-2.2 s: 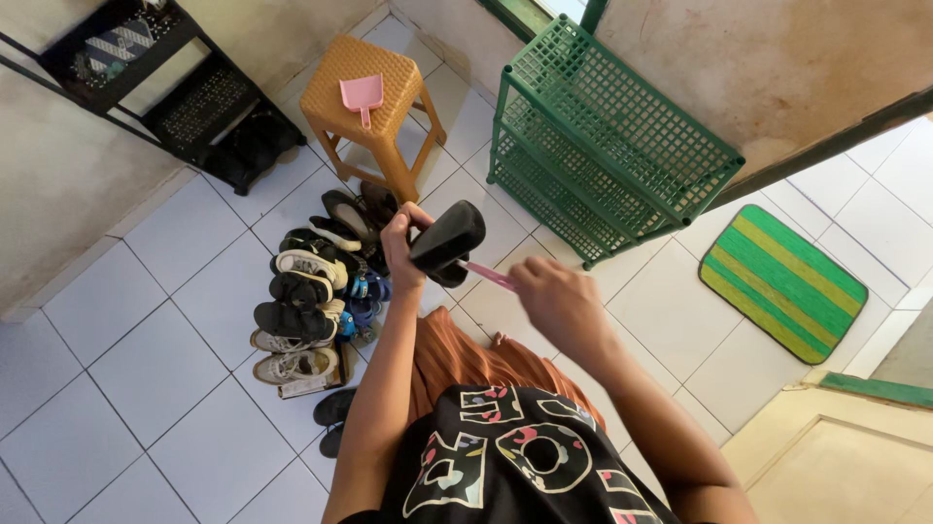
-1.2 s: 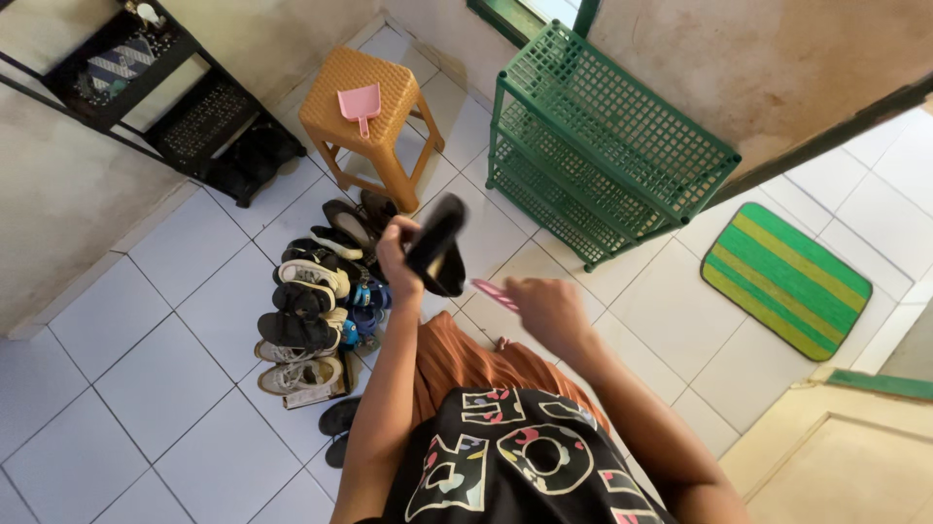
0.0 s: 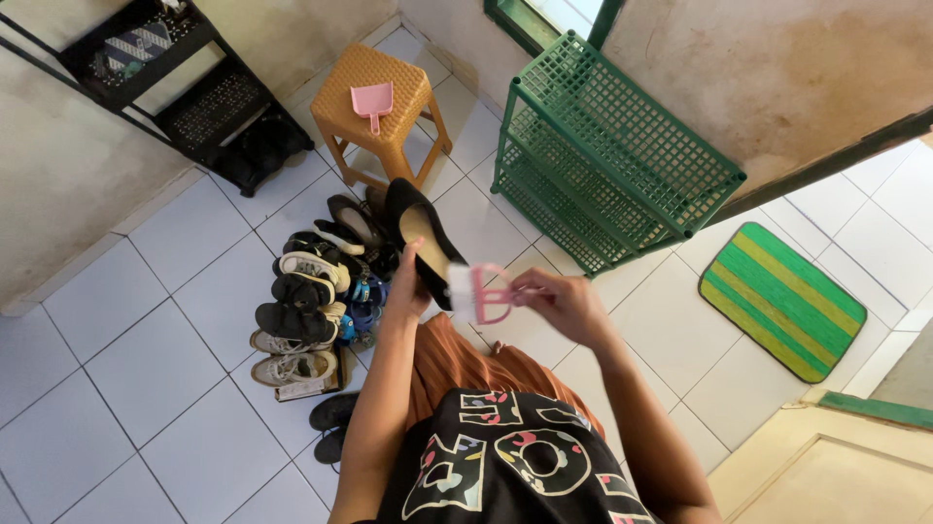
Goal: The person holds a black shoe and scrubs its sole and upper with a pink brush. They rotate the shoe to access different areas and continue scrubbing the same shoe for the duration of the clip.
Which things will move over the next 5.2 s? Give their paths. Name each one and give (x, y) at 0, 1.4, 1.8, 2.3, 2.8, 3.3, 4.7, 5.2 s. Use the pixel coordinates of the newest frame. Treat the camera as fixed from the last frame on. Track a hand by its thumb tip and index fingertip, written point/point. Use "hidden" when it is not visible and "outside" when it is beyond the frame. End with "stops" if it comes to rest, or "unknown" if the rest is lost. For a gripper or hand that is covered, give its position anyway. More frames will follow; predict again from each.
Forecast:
black flat shoe: (423, 242) (447, 246) (451, 250) (449, 259) (463, 236) (452, 238) (441, 239) (427, 241)
pink brush with white bristles: (481, 294) (514, 274) (496, 271) (533, 267) (487, 283) (495, 266) (514, 271) (522, 263)
left hand: (420, 232)/(427, 238) (433, 238)/(450, 247) (439, 239)/(455, 248) (438, 248)/(447, 232) (462, 245)/(444, 230) (447, 247)/(440, 220) (447, 249)/(423, 222) (415, 237)/(403, 218)
right hand: (517, 296)/(513, 286) (541, 281)/(538, 273) (533, 280)/(526, 275) (556, 271)/(558, 266) (504, 298)/(509, 295) (524, 283)/(522, 278) (531, 287)/(538, 286) (544, 283)/(548, 278)

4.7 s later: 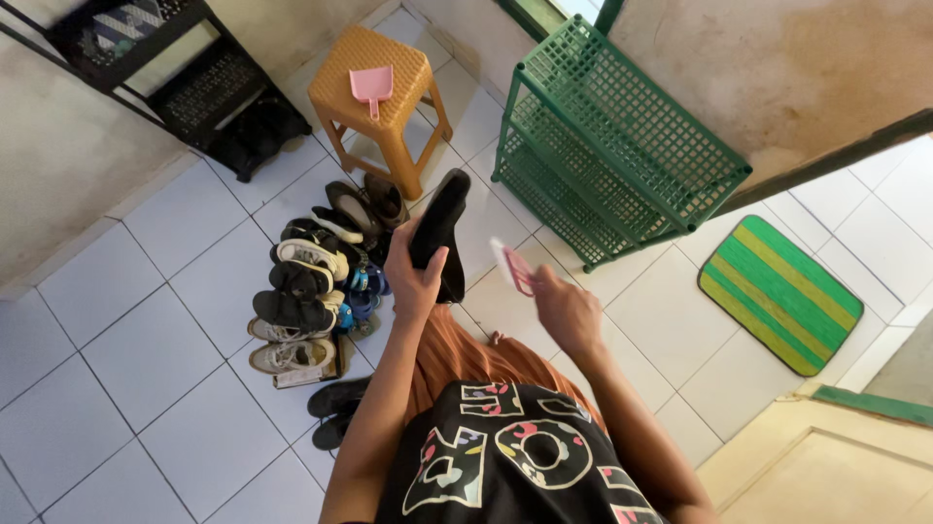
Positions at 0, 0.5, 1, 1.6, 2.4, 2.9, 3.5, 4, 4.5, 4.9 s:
black flat shoe: (440, 234) (426, 236) (437, 253) (453, 278) (450, 295) (457, 287) (444, 276) (420, 244) stops
pink brush with white bristles: (513, 268) (521, 260) (532, 252) (524, 258) (557, 242) (505, 272) (495, 296) (490, 284) (456, 283) (493, 266)
left hand: (447, 245)/(422, 217) (413, 232)/(401, 213) (420, 239)/(420, 227) (430, 252)/(451, 253) (444, 264)/(470, 287) (443, 258)/(460, 263) (426, 248)/(442, 247) (393, 221)/(433, 227) (393, 214)/(421, 211) (389, 218)/(428, 220)
right hand: (530, 284)/(537, 283) (544, 280)/(548, 276) (566, 276)/(569, 269) (558, 267)/(559, 258) (584, 250)/(588, 244) (530, 288)/(529, 282) (536, 300)/(527, 294) (533, 302)/(525, 295) (510, 306)/(507, 292) (535, 295)/(530, 291)

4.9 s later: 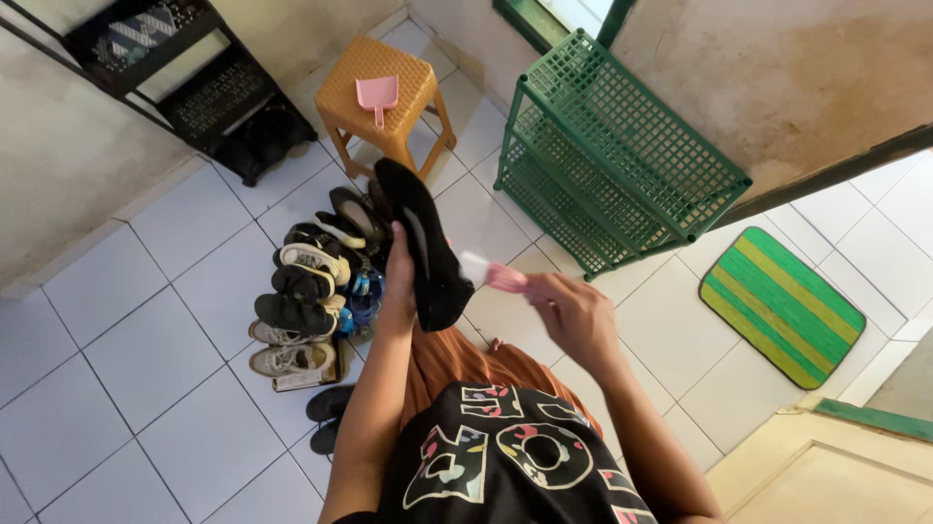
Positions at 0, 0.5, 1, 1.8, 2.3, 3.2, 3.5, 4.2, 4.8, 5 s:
black flat shoe: (426, 247) (427, 262) (452, 270) (452, 289) (457, 289) (457, 280) (458, 287) (462, 287) (466, 277) (456, 278)
pink brush with white bristles: (496, 275) (476, 316) (507, 264) (533, 275) (540, 259) (534, 268) (562, 253) (553, 247) (518, 262) (516, 276)
left hand: (394, 227)/(433, 229) (400, 230)/(432, 215) (423, 242)/(460, 243) (446, 279)/(459, 263) (466, 302)/(452, 258) (464, 311)/(453, 246) (457, 312)/(459, 250) (465, 315)/(462, 255) (467, 305)/(455, 241) (462, 303)/(450, 240)
right hand: (537, 304)/(532, 300) (519, 311)/(515, 306) (515, 296)/(514, 279) (560, 283)/(558, 277) (570, 274)/(565, 268) (571, 278)/(569, 269) (584, 266)/(582, 259) (587, 266)/(581, 260) (561, 292)/(547, 281) (554, 293)/(546, 284)

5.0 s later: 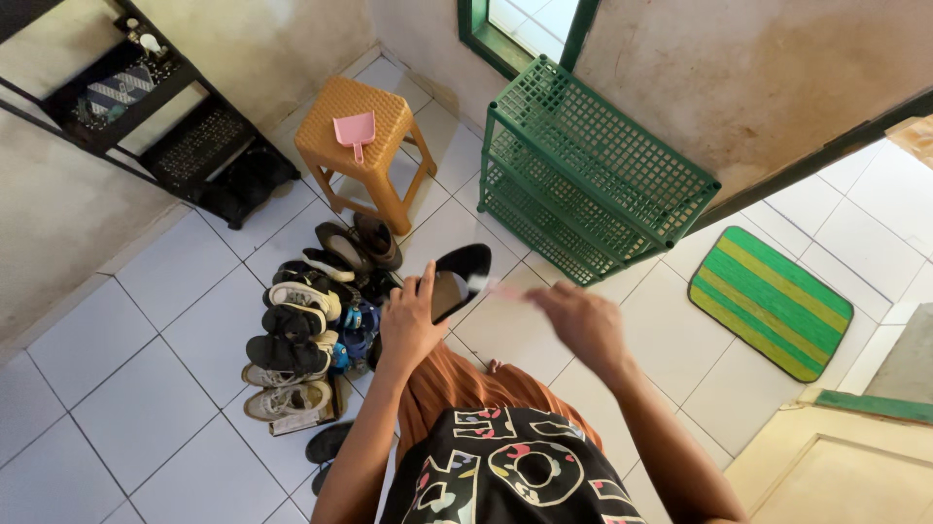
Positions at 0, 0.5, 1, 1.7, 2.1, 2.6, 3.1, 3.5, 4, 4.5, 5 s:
black flat shoe: (440, 294) (449, 292) (483, 297) (468, 302) (456, 305) (442, 297) (445, 270) (473, 290) (469, 284) (459, 277) (473, 279)
pink brush with white bristles: (497, 288) (504, 266) (529, 247) (565, 221) (556, 242) (557, 240) (442, 307) (458, 272) (463, 287) (497, 279) (496, 276)
left hand: (447, 318)/(431, 257) (452, 314)/(438, 255) (486, 324)/(476, 263) (470, 307)/(450, 281) (460, 311)/(439, 277) (432, 304)/(424, 281) (410, 265)/(445, 262) (439, 280)/(457, 268) (439, 277)/(467, 271) (423, 272)/(436, 260) (441, 281)/(454, 260)
right hand: (535, 303)/(527, 294) (542, 294)/(537, 289) (503, 298)/(517, 279) (580, 254)/(573, 251) (570, 253)/(574, 253) (582, 261)/(582, 260) (494, 333)/(470, 314) (498, 305)/(484, 287) (490, 311)/(485, 289) (526, 310)/(524, 298) (522, 298)/(515, 296)

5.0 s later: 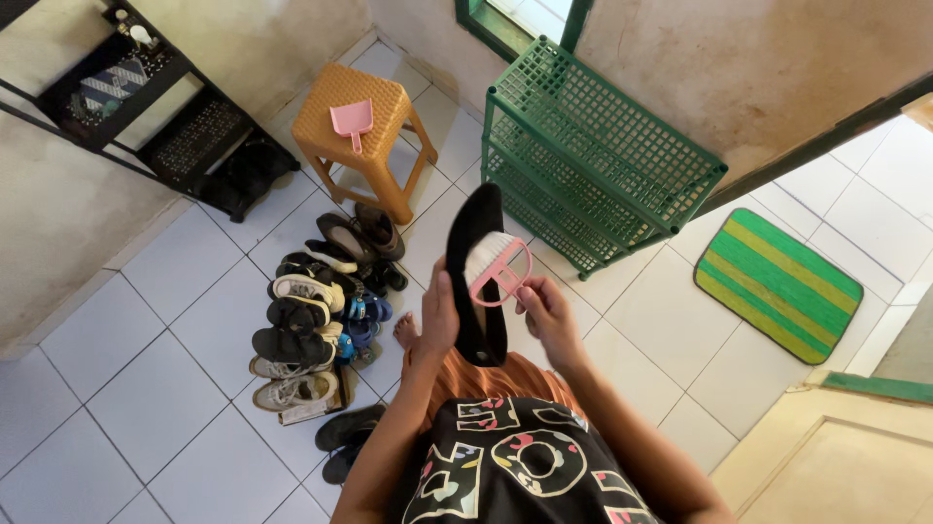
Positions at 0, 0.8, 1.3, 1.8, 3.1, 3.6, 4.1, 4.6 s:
black flat shoe: (475, 274) (487, 281) (479, 282) (448, 276) (438, 265) (444, 268) (419, 258) (399, 263)
pink brush with white bristles: (499, 269) (505, 271) (508, 264) (525, 279) (463, 310) (473, 325) (500, 304) (480, 296)
left hand: (442, 276)/(455, 254) (454, 280)/(462, 258) (448, 274)/(460, 256) (413, 269)/(424, 254) (395, 255)/(419, 252) (389, 252)/(409, 246) (372, 252)/(392, 246) (366, 273)/(388, 261)
right hand: (525, 291)/(518, 289) (528, 284)/(526, 289) (530, 281)/(531, 287) (556, 294)/(561, 294) (490, 336)/(496, 331) (499, 336)/(506, 331) (520, 320)/(524, 317) (515, 318)/(517, 313)

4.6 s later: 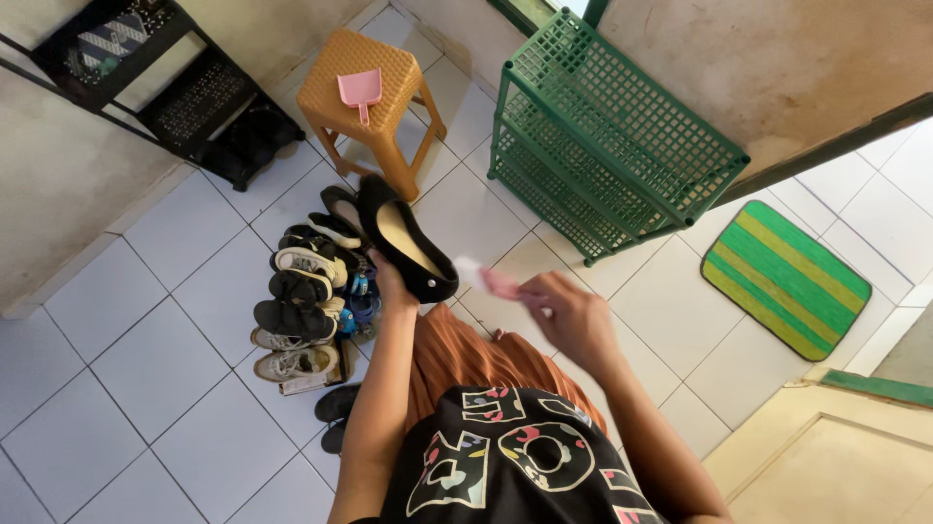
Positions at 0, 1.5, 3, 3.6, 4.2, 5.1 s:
black flat shoe: (405, 242) (442, 273) (468, 210) (462, 245) (733, 335) (733, 335)
pink brush with white bristles: (491, 281) (489, 269) (522, 258) (512, 266) (514, 262) (559, 264)
left hand: (371, 251)/(394, 239) (419, 266)/(446, 273) (471, 256)/(470, 240) (470, 264)/(471, 244) (463, 272)/(451, 248) (485, 285)/(479, 273)
right hand: (527, 305)/(529, 300) (480, 323)/(473, 297) (510, 289)/(503, 269) (500, 299)/(496, 270) (504, 288)/(497, 265) (528, 293)/(523, 282)

